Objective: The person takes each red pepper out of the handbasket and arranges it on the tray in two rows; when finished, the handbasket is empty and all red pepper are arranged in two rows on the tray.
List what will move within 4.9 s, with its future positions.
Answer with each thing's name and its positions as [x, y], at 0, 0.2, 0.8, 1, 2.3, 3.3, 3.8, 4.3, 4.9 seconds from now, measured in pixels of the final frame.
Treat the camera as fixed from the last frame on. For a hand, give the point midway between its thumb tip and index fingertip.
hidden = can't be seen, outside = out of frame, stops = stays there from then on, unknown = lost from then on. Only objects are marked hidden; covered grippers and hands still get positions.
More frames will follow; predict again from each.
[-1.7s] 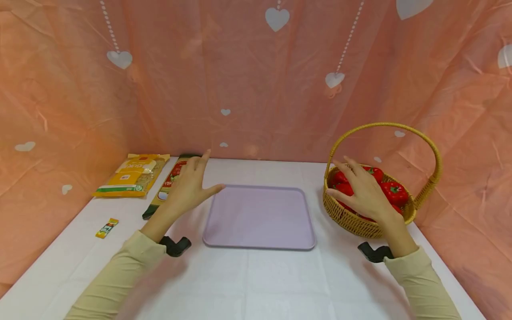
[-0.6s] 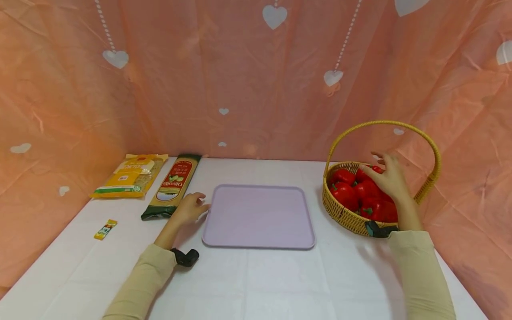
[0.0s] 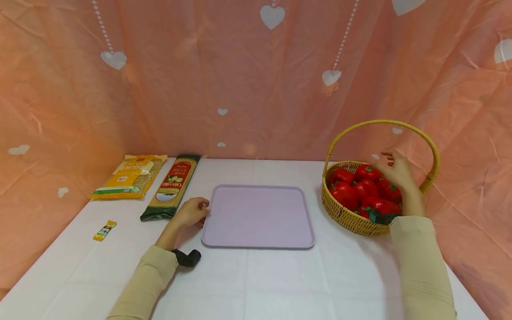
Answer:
red bell pepper: [366, 173] [366, 173] [366, 172] [366, 173] [366, 157] [291, 173] [259, 179] [243, 183] [230, 185]
right hand: [374, 155] [373, 156] [367, 164] [368, 166] [374, 151] [295, 166] [261, 172] [243, 176] [230, 177]

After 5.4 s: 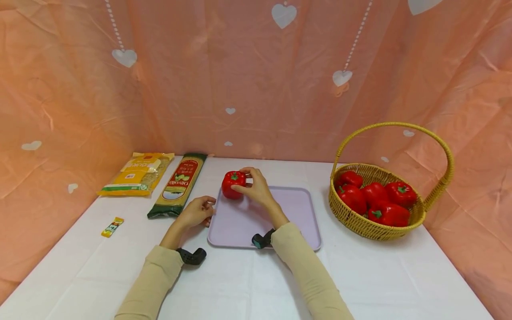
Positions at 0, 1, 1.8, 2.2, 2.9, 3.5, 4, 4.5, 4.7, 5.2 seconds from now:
right hand: [234, 179] [231, 180] [230, 179] [233, 174] [269, 163] [333, 153] [369, 145] [387, 152] [388, 158] [388, 172]

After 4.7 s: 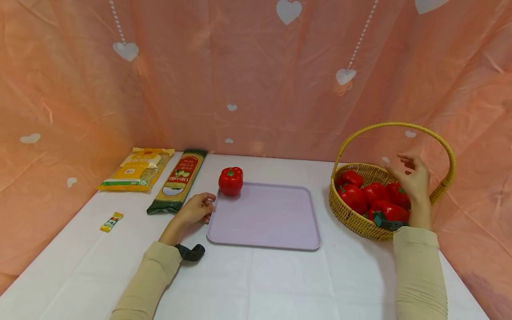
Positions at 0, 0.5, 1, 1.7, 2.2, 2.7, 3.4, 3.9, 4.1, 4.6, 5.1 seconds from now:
red bell pepper: [398, 194] [398, 194] [398, 193] [398, 188] [395, 172] [375, 163] [316, 169] [287, 173] [281, 174] [271, 179] [264, 182]
right hand: [389, 159] [389, 172] [393, 182] [395, 181] [398, 160] [379, 154] [317, 160] [287, 164] [282, 166] [269, 172] [265, 176]

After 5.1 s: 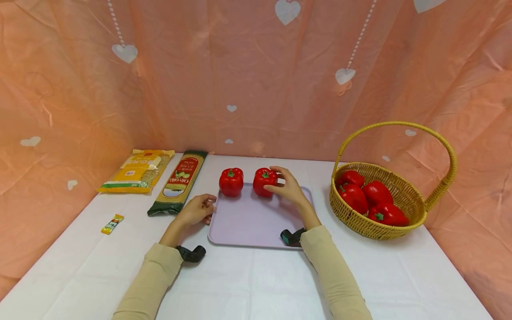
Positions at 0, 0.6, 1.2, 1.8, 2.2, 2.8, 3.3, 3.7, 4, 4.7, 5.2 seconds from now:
right hand: [265, 177] [266, 180] [264, 179] [266, 178] [275, 171] [314, 154] [357, 145] [357, 153] [358, 161] [355, 176] [353, 180]

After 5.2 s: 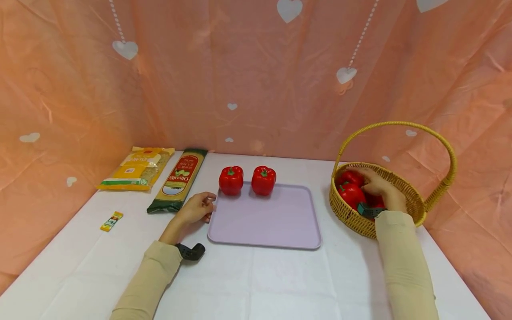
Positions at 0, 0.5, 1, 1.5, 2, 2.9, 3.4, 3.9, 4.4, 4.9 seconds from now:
red bell pepper: [350, 178] [352, 177] [356, 169] [355, 161] [351, 165] [315, 168] [300, 175] [297, 181] stops
right hand: [353, 180] [355, 176] [359, 169] [361, 162] [357, 166] [319, 170] [304, 177] [299, 180] stops

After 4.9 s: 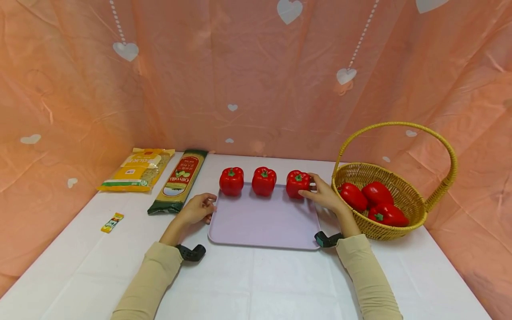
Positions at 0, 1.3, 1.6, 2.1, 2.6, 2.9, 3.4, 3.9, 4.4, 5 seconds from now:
right hand: [299, 183] [302, 177] [303, 171] [330, 162] [362, 159] [372, 162] [376, 164] [373, 176] [369, 186] [374, 182]

